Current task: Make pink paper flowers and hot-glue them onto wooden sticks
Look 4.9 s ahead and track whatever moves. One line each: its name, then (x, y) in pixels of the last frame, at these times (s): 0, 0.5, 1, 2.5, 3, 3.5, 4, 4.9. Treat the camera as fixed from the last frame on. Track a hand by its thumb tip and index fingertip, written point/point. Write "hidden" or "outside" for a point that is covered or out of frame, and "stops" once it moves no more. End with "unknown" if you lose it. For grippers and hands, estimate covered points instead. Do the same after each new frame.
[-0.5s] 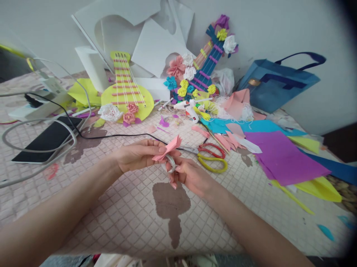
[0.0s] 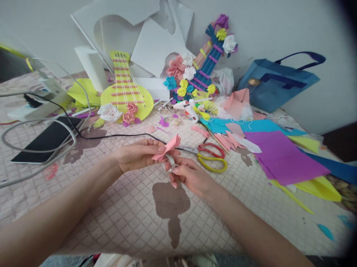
folded pink paper petal piece: (168, 148) (167, 146) (163, 132) (176, 140) (179, 140) (180, 140) (189, 143) (186, 142)
scissors with red and yellow handles: (207, 155) (207, 155) (207, 155) (209, 145) (206, 149) (205, 151) (212, 149) (214, 152)
left hand: (167, 150)/(172, 158) (166, 149)/(160, 158) (160, 138)/(153, 143) (186, 138)/(180, 135) (186, 139)/(180, 134) (185, 140)/(181, 138) (182, 144)/(180, 141) (177, 156)/(175, 157)
right hand: (173, 172)/(167, 170) (172, 169)/(164, 168) (180, 176)/(174, 168) (212, 155)/(214, 147) (209, 160)/(210, 150) (210, 163)/(210, 152) (206, 154)/(205, 143) (183, 157)/(183, 158)

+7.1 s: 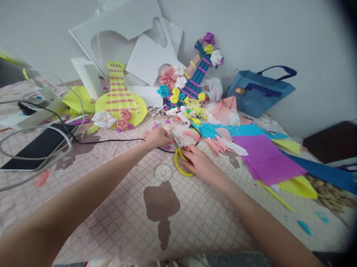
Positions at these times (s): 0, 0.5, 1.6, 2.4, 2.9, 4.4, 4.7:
small white spool of wire: (163, 173) (163, 173) (163, 171) (168, 166) (169, 167) (166, 170) (170, 167)
scissors with red and yellow handles: (181, 153) (180, 152) (177, 151) (176, 146) stops
left hand: (173, 142)/(168, 144) (174, 141)/(168, 144) (163, 173)/(166, 163) (162, 168)/(164, 169) (164, 170)/(170, 169) (163, 173)/(165, 176) (163, 168)/(170, 169)
right hand: (184, 162)/(180, 157) (188, 161)/(182, 151) (176, 152)/(169, 150) (171, 165)/(167, 164) (174, 164)/(168, 165) (171, 167)/(166, 169) (175, 164)/(169, 165)

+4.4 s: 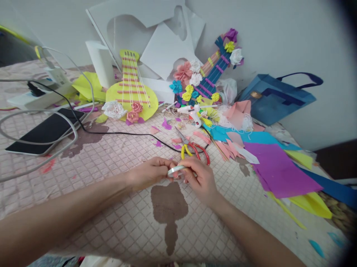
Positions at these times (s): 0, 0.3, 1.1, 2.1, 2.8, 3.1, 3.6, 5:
left hand: (176, 174)/(178, 178) (177, 169)/(183, 171) (181, 173)/(183, 176) (182, 171)/(184, 176) (180, 172)/(185, 176) (180, 173)/(185, 177) (179, 170)/(184, 174) (176, 174)/(180, 151)
right hand: (185, 169)/(179, 170) (188, 166)/(182, 166) (187, 167)/(179, 168) (183, 166)/(179, 168) (185, 165)/(180, 167) (184, 167)/(179, 169) (185, 165)/(180, 167) (184, 168)/(179, 151)

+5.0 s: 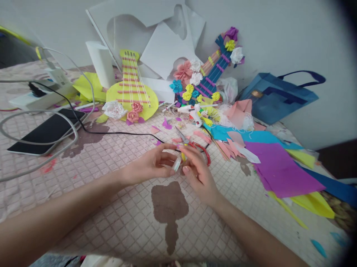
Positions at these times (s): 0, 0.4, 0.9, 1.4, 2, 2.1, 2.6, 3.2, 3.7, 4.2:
small white spool of wire: (177, 163) (179, 166) (181, 167) (180, 169) stops
left hand: (176, 174)/(180, 151) (178, 172)/(181, 161) (177, 172)/(184, 171) (176, 175)/(183, 178) (177, 171)/(184, 177) (177, 172)/(184, 177) (178, 174)/(183, 179) (177, 171)/(185, 175) (179, 172)/(182, 178) (178, 174)/(179, 182)
right hand: (185, 168)/(180, 151) (187, 164)/(182, 163) (186, 166)/(180, 164) (185, 167)/(180, 167) (184, 168)/(180, 169) stops

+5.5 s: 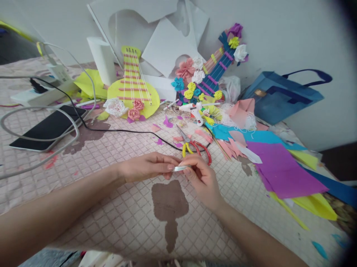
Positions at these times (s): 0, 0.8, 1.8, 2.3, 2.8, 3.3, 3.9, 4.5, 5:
small white spool of wire: (180, 169) (180, 168) (175, 168) (178, 161) (181, 167) (181, 172) stops
left hand: (177, 169)/(183, 176) (176, 171)/(176, 178) (176, 161)/(175, 163) (181, 164)/(177, 163) (182, 169)/(180, 172) (182, 169)/(182, 176) (182, 172)/(185, 175) (181, 176)/(184, 180) (180, 176)/(185, 176)
right hand: (185, 168)/(180, 169) (181, 172)/(178, 167) (177, 174)/(173, 172) (176, 174)/(179, 169) (188, 160)/(184, 161) (185, 163)/(184, 169) (185, 165)/(184, 169) stops

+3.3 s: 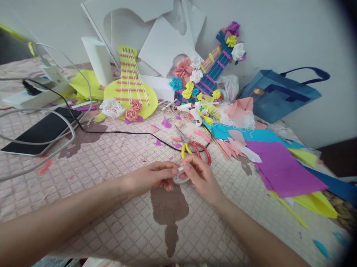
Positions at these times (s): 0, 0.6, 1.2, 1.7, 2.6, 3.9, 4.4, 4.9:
left hand: (182, 171)/(182, 178) (181, 174)/(185, 177) (180, 179)/(184, 182) (179, 178)/(185, 178) (180, 176)/(185, 178) (178, 182)/(184, 182) (183, 178)/(185, 182) (181, 177)/(186, 181)

